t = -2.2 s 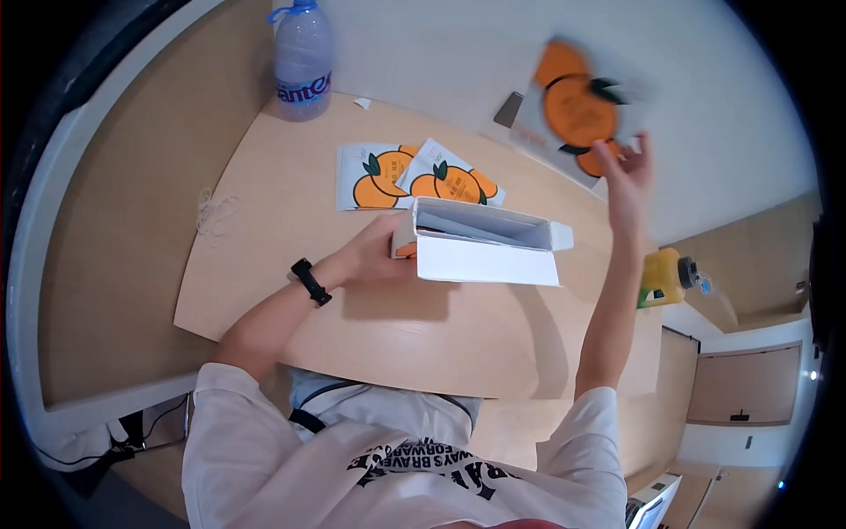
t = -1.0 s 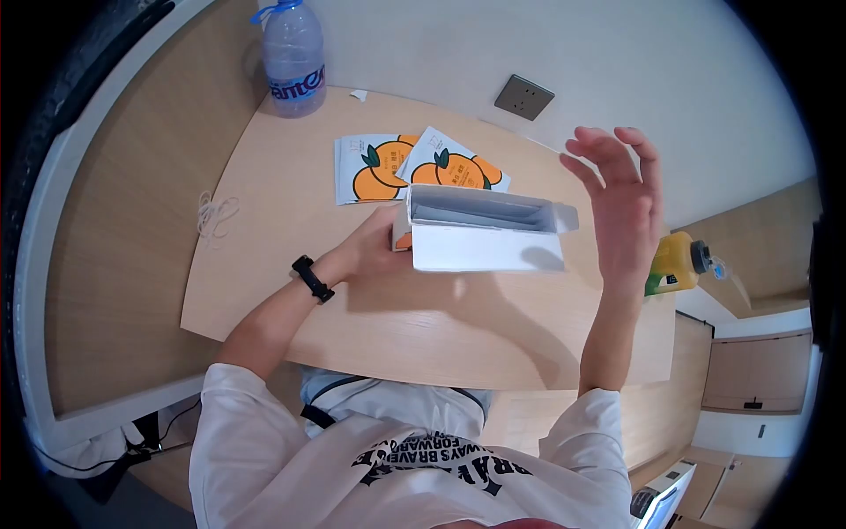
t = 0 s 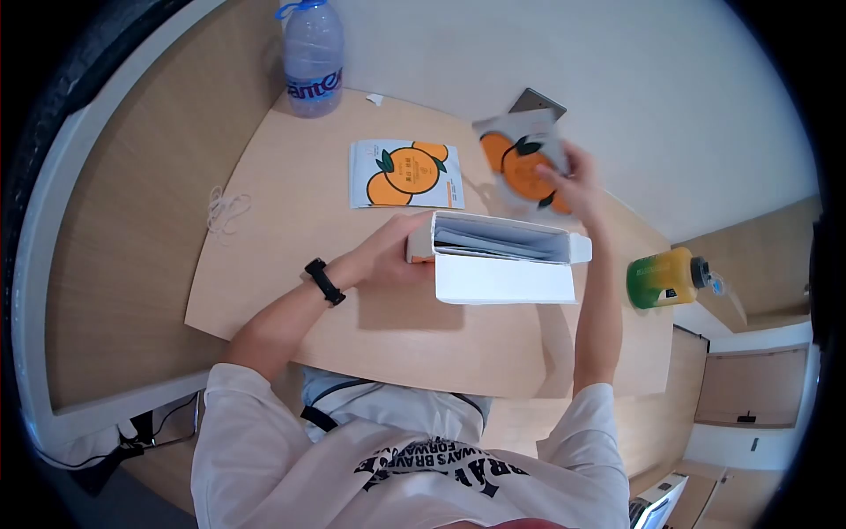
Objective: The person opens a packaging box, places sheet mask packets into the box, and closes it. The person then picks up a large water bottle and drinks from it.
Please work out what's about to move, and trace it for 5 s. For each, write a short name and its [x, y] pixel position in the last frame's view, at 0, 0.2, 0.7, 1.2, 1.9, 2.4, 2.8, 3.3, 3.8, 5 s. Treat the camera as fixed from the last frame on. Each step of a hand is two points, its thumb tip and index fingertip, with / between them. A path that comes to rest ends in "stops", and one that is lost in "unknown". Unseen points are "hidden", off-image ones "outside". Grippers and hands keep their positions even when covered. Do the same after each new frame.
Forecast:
orange-print sheet mask packet: [527, 167] [621, 119] [586, 171] hidden hidden hidden hidden hidden hidden hidden
orange-print sheet mask packet: [407, 173] [407, 173] [407, 173] [407, 173] [397, 172] [552, 96] [606, 156] [540, 218] hidden hidden
orange-print sheet mask packet: hidden hidden hidden hidden hidden [404, 174] [404, 174] [404, 174] [404, 174] [460, 177]
right hand: [537, 169]/[543, 148] [637, 149]/[649, 133] [596, 208]/[619, 179] [661, 200]/[639, 146] [411, 174]/[405, 138] [581, 118]/[590, 103] [611, 193]/[633, 161] [646, 204]/[633, 149] [491, 140]/[483, 129] [477, 192]/[473, 147]

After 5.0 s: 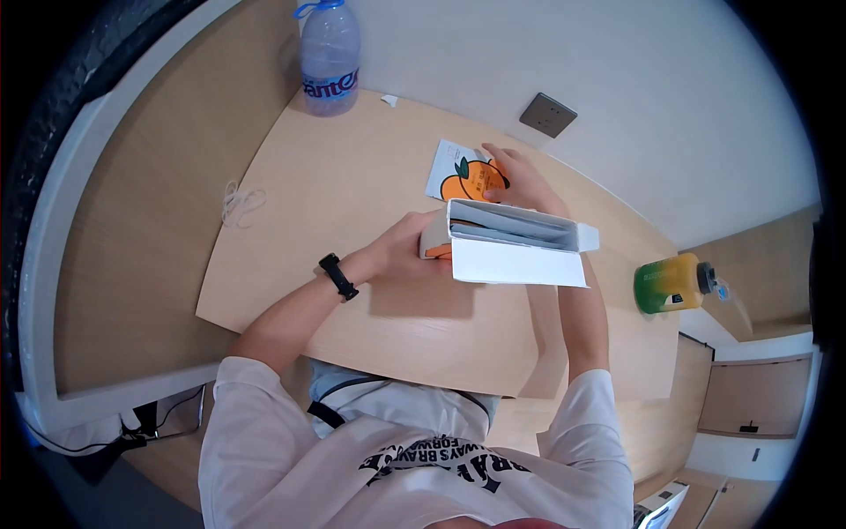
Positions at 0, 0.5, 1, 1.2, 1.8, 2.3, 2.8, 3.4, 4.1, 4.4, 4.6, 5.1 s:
white mask box with orange print: [505, 241] [506, 240] [504, 241] [501, 244] [503, 247] [500, 244] [492, 244] [496, 237] [468, 184] [506, 225] [513, 222] [534, 200]
orange-print sheet mask packet: [473, 179] [497, 183] [648, 121] [618, 153] [538, 207] [506, 218] hidden hidden hidden hidden hidden hidden
left hand: [457, 263]/[467, 233] [454, 264]/[467, 235] [455, 263]/[472, 227] [457, 262]/[472, 229] [456, 264]/[471, 230] [460, 259]/[473, 232] [458, 264]/[470, 230] [459, 264]/[470, 231] [451, 214]/[445, 198] [485, 274]/[490, 248] [488, 309]/[495, 293] [483, 313]/[488, 304]
right hand: [489, 193]/[486, 149] [515, 201]/[517, 168] [672, 172]/[680, 143] [637, 199]/[649, 158] [617, 204]/[633, 142] [555, 223]/[550, 215] [525, 266]/[530, 231] [518, 269]/[518, 220] [529, 278]/[541, 247] [539, 275]/[531, 257] [556, 265]/[543, 257] [597, 211]/[601, 199]

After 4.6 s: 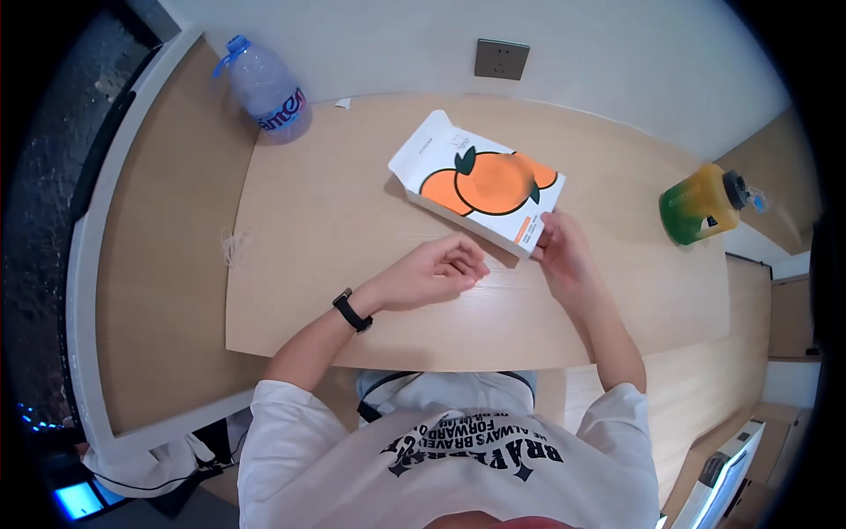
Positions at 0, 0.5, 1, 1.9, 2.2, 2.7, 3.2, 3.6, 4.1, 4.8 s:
white mask box with orange print: [486, 184] [502, 153] [618, 132] [472, 250] [471, 283] [474, 218] [485, 207] [485, 213] [483, 218] [477, 222]
orange-print sheet mask packet: hidden hidden [478, 168] [478, 168] [478, 168] [458, 144] [508, 37] [578, 92] [553, 174] hidden
orange-print sheet mask packet: hidden hidden hidden hidden hidden hidden [502, 154] [502, 154] [492, 155] [483, 157]
left hand: [472, 284]/[479, 265] [466, 290]/[472, 279] [460, 285]/[467, 274] [415, 236]/[421, 215] [421, 156]/[402, 149] [411, 136]/[403, 126] outside outside [522, 84]/[532, 62] [450, 171]/[426, 139]
right hand: [547, 217]/[532, 211] [570, 143]/[578, 128] [707, 126]/[703, 92] [511, 274]/[507, 236] [510, 281]/[504, 250] [530, 262]/[517, 235] [535, 249]/[520, 217] [535, 249]/[521, 220] [535, 250]/[521, 218] [529, 256]/[523, 238]

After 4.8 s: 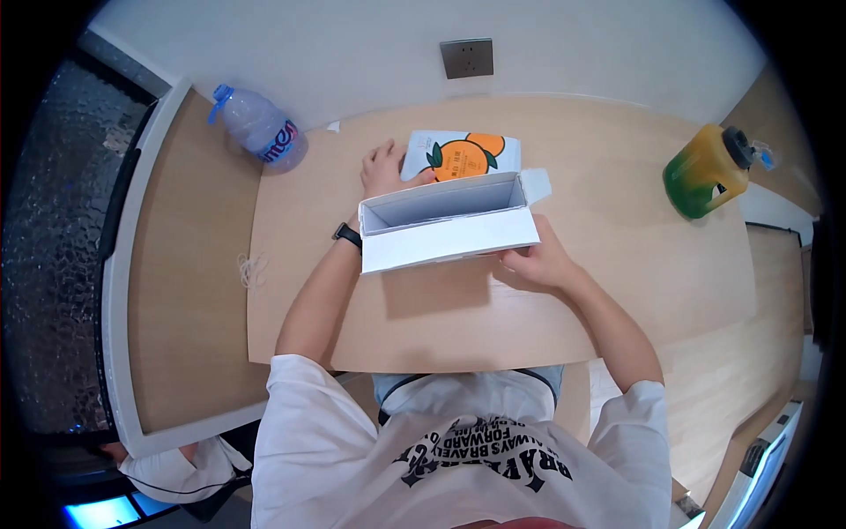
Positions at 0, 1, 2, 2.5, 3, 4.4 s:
orange-print sheet mask packet: hidden hidden [464, 159] [420, 154] [327, 78] hidden
orange-print sheet mask packet: [460, 159] [364, 96] hidden hidden hidden hidden
left hand: [432, 178]/[406, 150] [260, 83]/[229, 34] [422, 155]/[393, 148] [389, 153]/[373, 130] [310, 65]/[289, 50] [374, 97]/[366, 81]
right hand: [507, 251]/[499, 234] [510, 248]/[491, 224] [504, 250]/[494, 227] [509, 249]/[493, 226] [508, 248]/[495, 226] [510, 249]/[488, 217]

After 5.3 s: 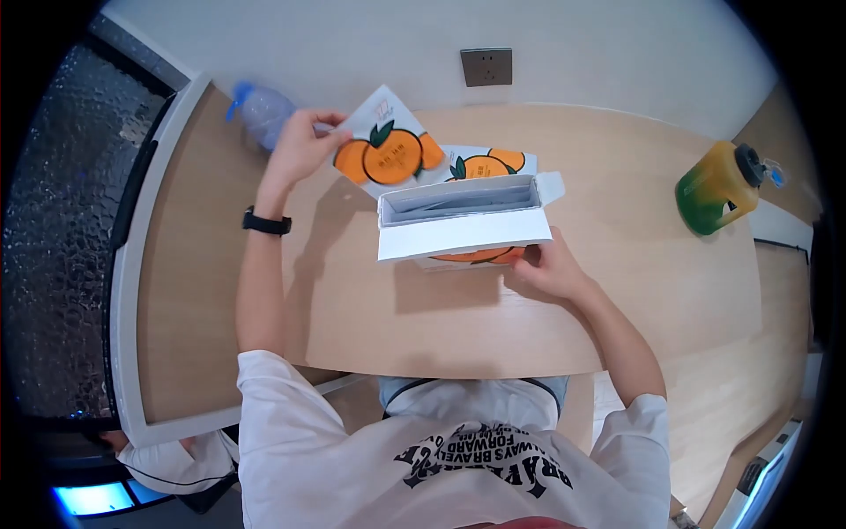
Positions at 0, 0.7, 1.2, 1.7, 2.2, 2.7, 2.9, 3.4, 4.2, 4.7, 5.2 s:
orange-print sheet mask packet: [390, 149] [446, 132] [425, 153] [412, 113] [418, 126] [455, 195] hidden hidden hidden hidden hidden
orange-print sheet mask packet: [488, 165] [488, 165] [488, 165] [488, 165] [488, 165] [488, 165] [488, 165] [473, 172] [383, 102] [400, 146] [458, 191]
left hand: [348, 133]/[345, 123] [304, 81]/[302, 37] [333, 84]/[342, 50] [283, 57]/[284, 15] [309, 69]/[311, 28] [368, 83]/[383, 54] [404, 78]/[404, 73] [440, 185]/[423, 151] [263, 103]/[215, 62] [317, 138]/[299, 96] [366, 144]/[364, 84]

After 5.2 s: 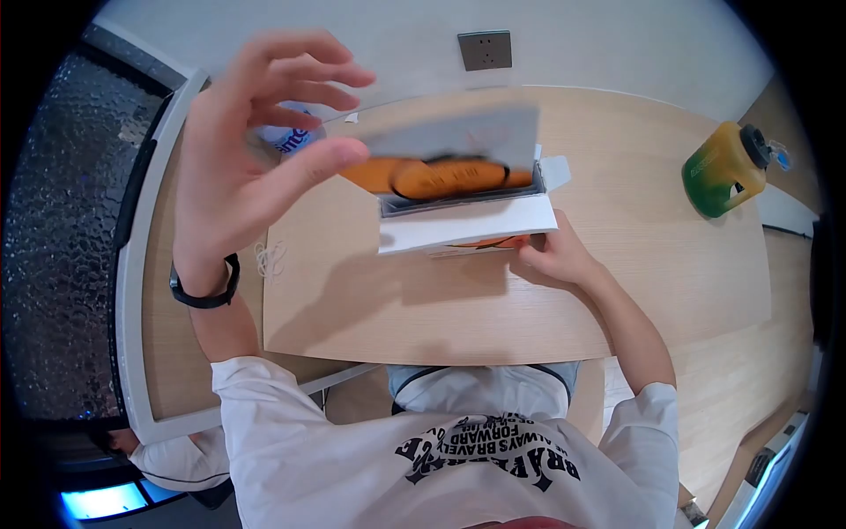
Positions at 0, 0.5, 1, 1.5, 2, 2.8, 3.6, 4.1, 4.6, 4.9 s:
white mask box with orange print: [468, 217] [467, 210] [465, 214] [466, 210] [465, 220] [480, 211] [485, 229] [454, 228] [463, 200] [450, 166]
orange-print sheet mask packet: [497, 152] [497, 152] [454, 153] [342, 63] [433, 106] [489, 174] hidden hidden hidden hidden
left hand: [355, 122]/[350, 62] [454, 161]/[416, 144] [423, 161]/[416, 141] [216, 77]/[201, 49] [334, 109]/[332, 82] [437, 189]/[450, 181] [479, 293]/[468, 223] [441, 207]/[451, 202] [410, 198]/[437, 195] [386, 160]/[420, 162]
right hand: [529, 244]/[509, 210] [531, 244]/[510, 213] [524, 246]/[514, 225] [527, 244]/[509, 217] [525, 245]/[510, 221] [526, 243]/[511, 219] [513, 248]/[514, 233] [520, 259]/[505, 232] [529, 212]/[515, 170] [519, 168]/[497, 139]

